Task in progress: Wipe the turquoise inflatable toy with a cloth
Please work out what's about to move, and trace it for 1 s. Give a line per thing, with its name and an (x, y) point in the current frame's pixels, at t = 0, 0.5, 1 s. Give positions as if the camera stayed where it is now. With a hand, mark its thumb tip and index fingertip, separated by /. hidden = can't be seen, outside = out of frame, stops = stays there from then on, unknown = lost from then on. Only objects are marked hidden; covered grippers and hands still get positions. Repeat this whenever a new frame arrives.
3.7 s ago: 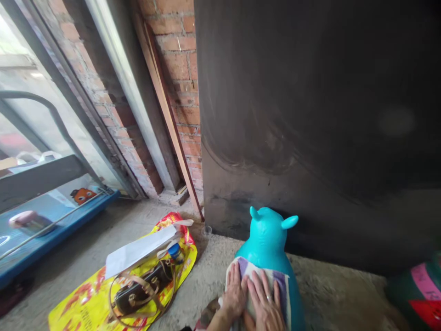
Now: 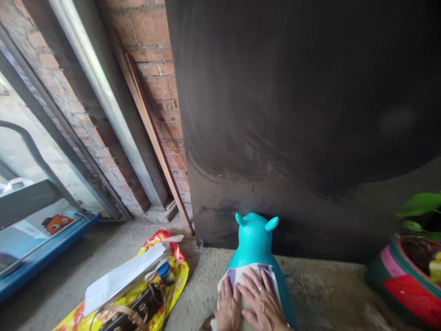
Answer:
white cloth with purple stripes: (248, 291) (253, 321) (250, 287)
left hand: (231, 300)/(235, 283) (240, 329)/(230, 306) (243, 298)/(237, 276)

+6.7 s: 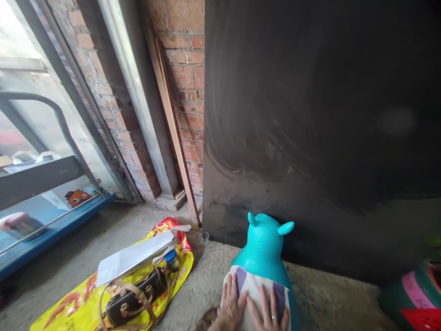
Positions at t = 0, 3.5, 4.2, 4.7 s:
white cloth with purple stripes: (255, 296) (255, 306) (261, 325) (262, 299)
left hand: (244, 293)/(234, 275) (253, 320)/(244, 298) (247, 325)/(238, 298) (255, 312)/(244, 284)

